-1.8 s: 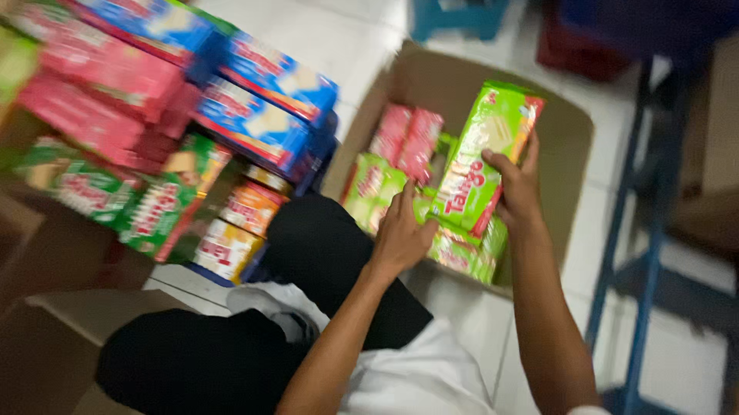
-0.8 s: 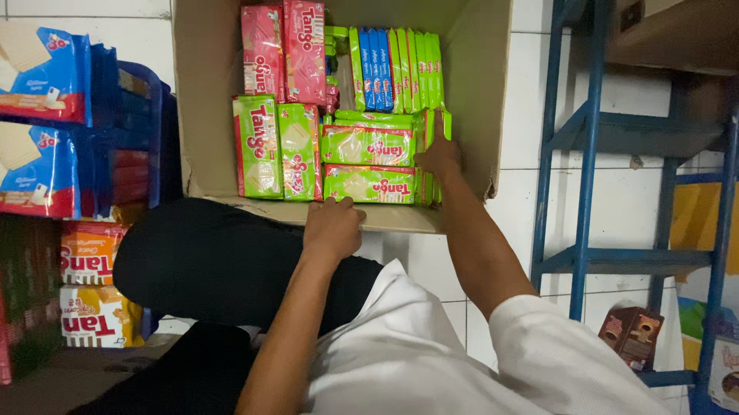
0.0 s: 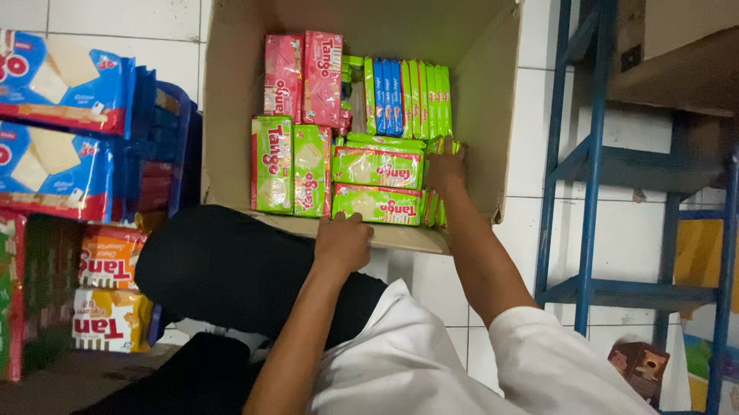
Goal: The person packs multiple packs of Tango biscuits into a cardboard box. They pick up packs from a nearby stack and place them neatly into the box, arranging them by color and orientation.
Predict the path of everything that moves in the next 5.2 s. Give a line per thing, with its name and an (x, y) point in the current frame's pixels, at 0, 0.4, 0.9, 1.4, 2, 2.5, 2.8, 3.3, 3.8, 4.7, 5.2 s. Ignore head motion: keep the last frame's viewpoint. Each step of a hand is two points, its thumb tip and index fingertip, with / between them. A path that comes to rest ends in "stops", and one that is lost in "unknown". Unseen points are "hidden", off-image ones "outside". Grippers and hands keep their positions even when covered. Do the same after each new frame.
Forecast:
stack of lime green Tango packs: (442, 182) (443, 176) (443, 167) (440, 159) (439, 177) (440, 184) (436, 191) (442, 180) stops
left hand: (365, 247)/(364, 238) (364, 244)/(364, 238) (364, 241)/(367, 236) (364, 240)/(369, 235) (365, 242)/(370, 237) (367, 243)/(372, 238) (367, 242)/(372, 235) (371, 227)/(373, 227) (203, 310)/(205, 298) outside outside
right hand: (426, 178)/(427, 159) (431, 172)/(452, 132) (435, 157)/(456, 113) (442, 149)/(446, 102) (422, 139)/(451, 115) (420, 155)/(431, 134) (417, 149)/(426, 142) (403, 132)/(411, 112) (137, 198)/(102, 198) outside outside

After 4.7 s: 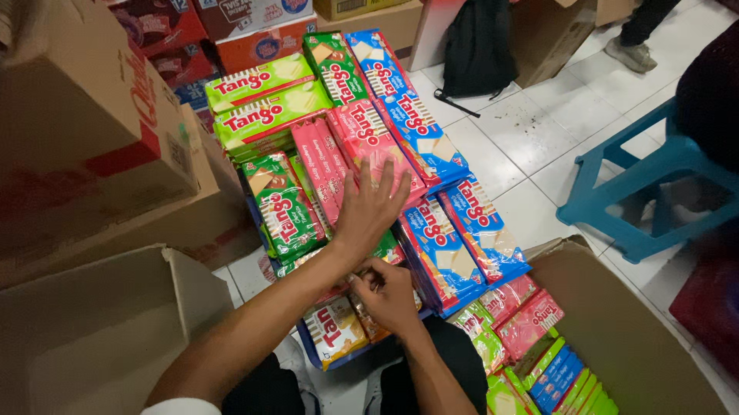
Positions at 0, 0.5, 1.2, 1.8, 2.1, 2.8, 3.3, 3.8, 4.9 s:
stack of pink Tango packs: (375, 150) (376, 143) (488, 276) (601, 408) outside (542, 398) (542, 365) (546, 377) (533, 399)
left hand: (391, 198)/(404, 174) (381, 182)/(394, 143) outside/(532, 331) outside outside outside outside outside outside
right hand: (353, 280)/(356, 275) (353, 275)/(353, 268) (577, 325)/(471, 285) outside outside/(624, 414) (572, 410)/(555, 374) (558, 384)/(551, 364) (568, 387)/(566, 366) (541, 401)/(549, 372)

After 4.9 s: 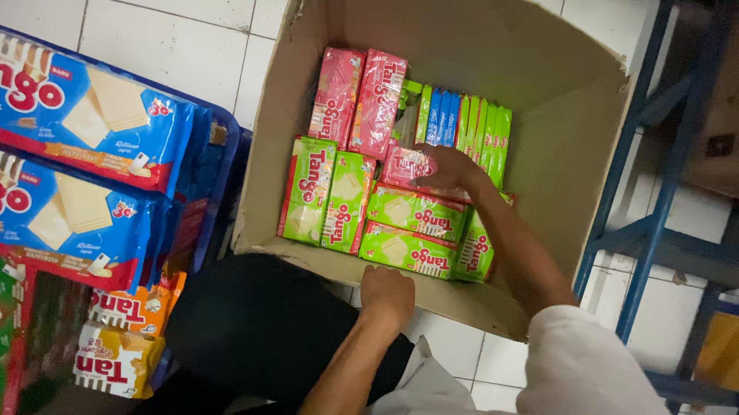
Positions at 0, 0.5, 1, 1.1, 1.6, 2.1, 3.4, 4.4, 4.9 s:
stack of blue Tango packs: outside outside outside outside outside outside (384, 278) (439, 132) (435, 136)
left hand: (400, 294)/(399, 298) (400, 294)/(396, 295) (408, 311)/(401, 287) (414, 317)/(413, 292) outside outside outside/(278, 290) (393, 301)/(393, 301) (393, 304)/(395, 302)
right hand: (414, 186)/(413, 145) (404, 192)/(409, 151) (378, 210)/(377, 188) (356, 215)/(360, 210) (77, 343)/(105, 340) outside (395, 271)/(401, 187) (446, 138)/(435, 109) (411, 110)/(426, 117)

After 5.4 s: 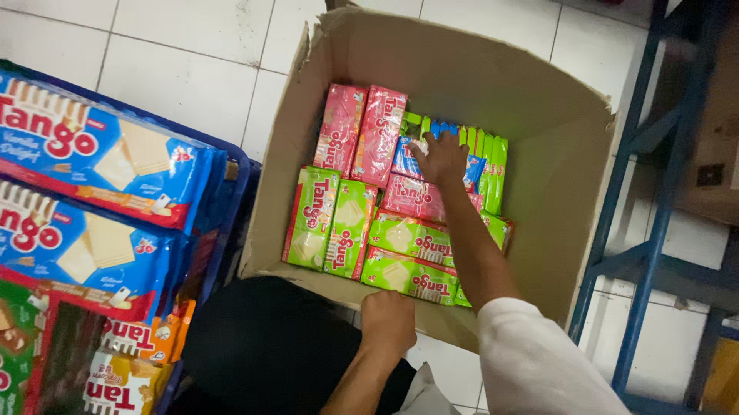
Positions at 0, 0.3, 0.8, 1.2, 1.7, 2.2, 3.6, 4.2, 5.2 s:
stack of pink Tango packs: outside outside outside outside outside outside (524, 169) (502, 169) (497, 174)
left hand: (403, 323)/(404, 318) (404, 322)/(401, 311) (417, 372)/(421, 351) outside outside outside (437, 343)/(416, 309) (432, 342)/(411, 321) (432, 341)/(412, 324)
right hand: (411, 143)/(427, 134) (401, 171)/(418, 144) (318, 247)/(314, 233) (102, 387)/(94, 376) outside outside (494, 176)/(569, 138) (477, 181)/(523, 149) (478, 170)/(504, 148)

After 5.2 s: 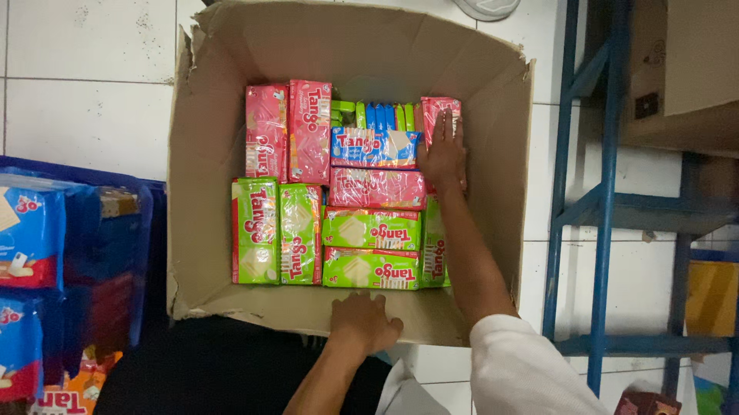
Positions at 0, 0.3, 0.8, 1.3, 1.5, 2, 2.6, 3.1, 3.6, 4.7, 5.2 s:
stack of dark green Tango packs: outside outside outside outside outside outside outside outside outside (385, 159) (376, 102)
left hand: (399, 321)/(380, 309) (398, 321)/(378, 313) (402, 322)/(382, 313) (390, 382)/(390, 323) (379, 374)/(390, 318) (326, 386)/(325, 374) outside outside outside (372, 336)/(341, 290) (377, 340)/(345, 321)
right hand: (421, 140)/(442, 113) (424, 144)/(447, 118) (425, 143)/(451, 126) (418, 175)/(447, 151) (403, 194)/(424, 176) (246, 323)/(229, 304) outside outside outside (432, 163)/(454, 140) (408, 86)/(433, 88)

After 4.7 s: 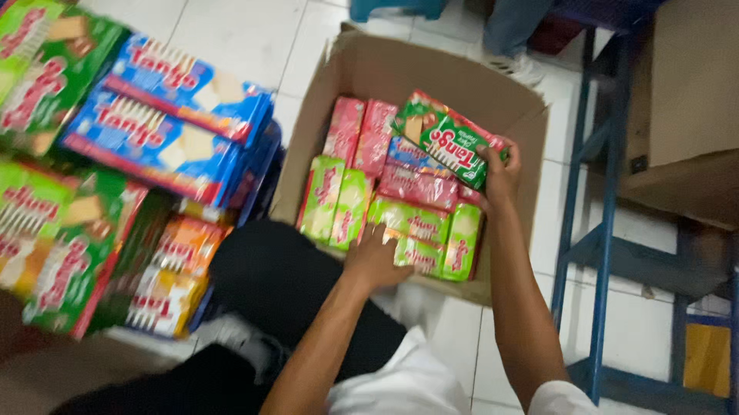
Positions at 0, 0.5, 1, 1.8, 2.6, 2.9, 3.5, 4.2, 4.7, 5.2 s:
stack of dark green Tango packs: (448, 139) (435, 124) (431, 131) stops
stack of dark green Tango packs: (81, 254) (81, 254) (81, 254) (81, 254) (81, 254) (81, 254) (109, 232) (99, 274) (371, 186) (391, 179)
left hand: (415, 266)/(394, 236) (412, 282)/(385, 274) (417, 283)/(387, 274) (422, 278)/(390, 270) (413, 276)/(395, 264) (384, 267)/(383, 262) (130, 270)/(55, 221) (85, 303)/outside (353, 241)/(324, 188) (368, 274)/(366, 270)
right hand: (477, 150)/(494, 140) (459, 118)/(476, 125) (455, 130)/(464, 142) (437, 135)/(456, 126) (367, 223)/(365, 208) (318, 203)/(310, 187) (146, 269)/(142, 246) (127, 360)/(136, 231) (393, 215)/(418, 148) (390, 178)/(410, 162)

